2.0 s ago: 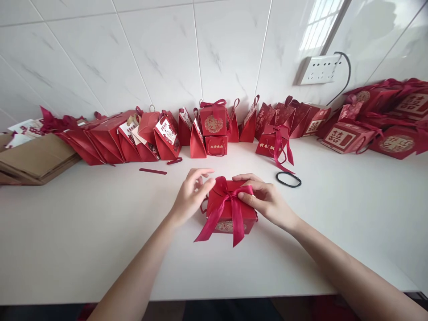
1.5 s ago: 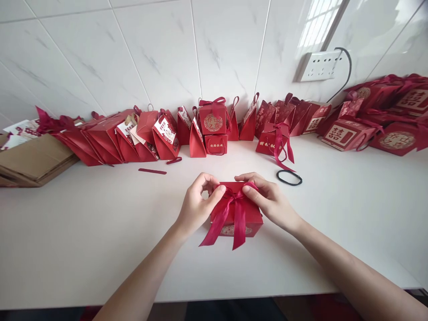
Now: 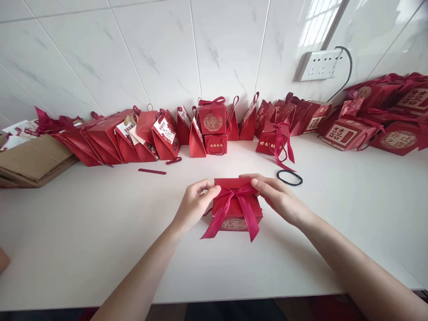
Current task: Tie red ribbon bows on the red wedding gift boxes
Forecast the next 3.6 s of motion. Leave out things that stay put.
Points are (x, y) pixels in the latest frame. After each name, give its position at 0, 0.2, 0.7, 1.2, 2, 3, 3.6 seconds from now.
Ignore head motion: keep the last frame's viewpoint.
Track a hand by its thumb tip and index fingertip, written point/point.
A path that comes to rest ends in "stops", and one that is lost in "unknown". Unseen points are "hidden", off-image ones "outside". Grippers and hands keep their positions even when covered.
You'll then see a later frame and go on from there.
red gift box with gold emblem and ribbon bow: (236, 204) (235, 203) (234, 203) (235, 202) (231, 204) (234, 184) (251, 183)
left hand: (220, 187)/(207, 199) (220, 185)/(206, 199) (220, 189)/(205, 199) (219, 188)/(207, 199) (213, 182)/(208, 195) (236, 214)/(239, 216) (207, 186)/(203, 198)
right hand: (250, 179)/(245, 192) (248, 183)/(253, 198) (250, 184)/(262, 196) (251, 183)/(249, 187) (243, 219)/(244, 166) (240, 206)/(252, 166) (264, 202)/(274, 159)

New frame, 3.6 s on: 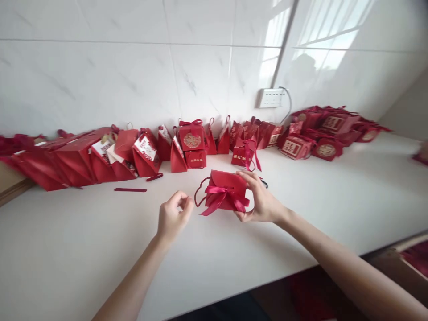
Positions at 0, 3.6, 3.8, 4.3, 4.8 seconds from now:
left hand: (189, 199)/(186, 210) (198, 206)/(194, 213) (201, 211)/(198, 219) (212, 211)/(207, 216) (213, 214)/(207, 221)

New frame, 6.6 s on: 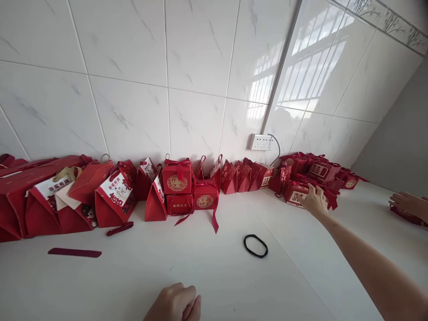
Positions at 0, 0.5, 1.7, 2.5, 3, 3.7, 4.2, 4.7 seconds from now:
red gift box with double-happiness label and cord handles: (299, 194) (294, 197) (200, 307) (188, 294) (209, 293) (208, 303) (202, 286) (201, 281)
black elastic hair tie: (255, 245) (255, 245) (255, 245) (251, 249) (244, 247) stops
right hand: (296, 194)/(306, 186) (287, 187)/(305, 187) (217, 267)/(223, 264) (243, 251)/(247, 254) (228, 237)/(225, 243) (220, 271)/(225, 258) (211, 305)/(209, 244) (207, 295)/(208, 239)

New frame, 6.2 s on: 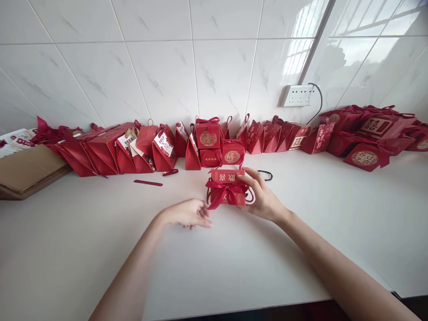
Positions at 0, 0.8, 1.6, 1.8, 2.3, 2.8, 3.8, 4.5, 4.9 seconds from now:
left hand: (215, 224)/(208, 218) (215, 189)/(208, 199) (218, 195)/(217, 198) (220, 197)/(214, 203) (220, 193)/(214, 201) (220, 191)/(217, 197) (219, 190)/(213, 199) (215, 186)/(208, 194) (215, 188)/(205, 203)
right hand: (237, 203)/(236, 176) (246, 193)/(241, 178) (244, 193)/(249, 193) (244, 192)/(248, 193) (249, 188)/(248, 185) (250, 190)/(242, 189) (245, 190)/(242, 186) stops

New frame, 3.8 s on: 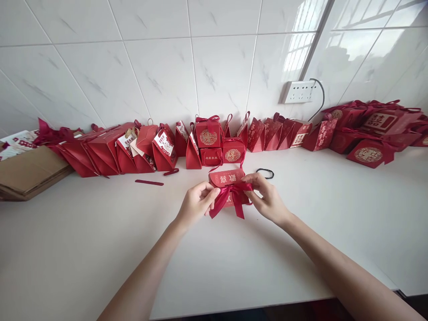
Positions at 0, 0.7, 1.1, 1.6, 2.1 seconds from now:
left hand: (220, 189)/(214, 198) (215, 185)/(208, 193) (215, 187)/(206, 203) (212, 189)/(204, 204) (208, 191)/(197, 203)
right hand: (245, 189)/(243, 184) (243, 187)/(243, 188) (245, 187)/(243, 186) (245, 185)/(245, 181) (237, 207)/(238, 168)

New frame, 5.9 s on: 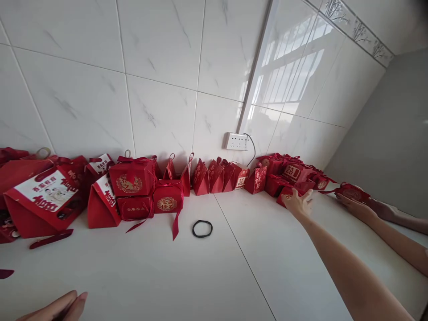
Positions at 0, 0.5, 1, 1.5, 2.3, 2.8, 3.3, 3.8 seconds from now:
red hexagonal gift box with gold emblem and ribbon: (292, 196) (291, 206) (249, 203) (112, 313) outside outside outside outside
right hand: (281, 193)/(291, 189) (277, 184)/(294, 182) (245, 202)/(250, 192) (132, 295)/(142, 245) (127, 309)/outside outside outside outside

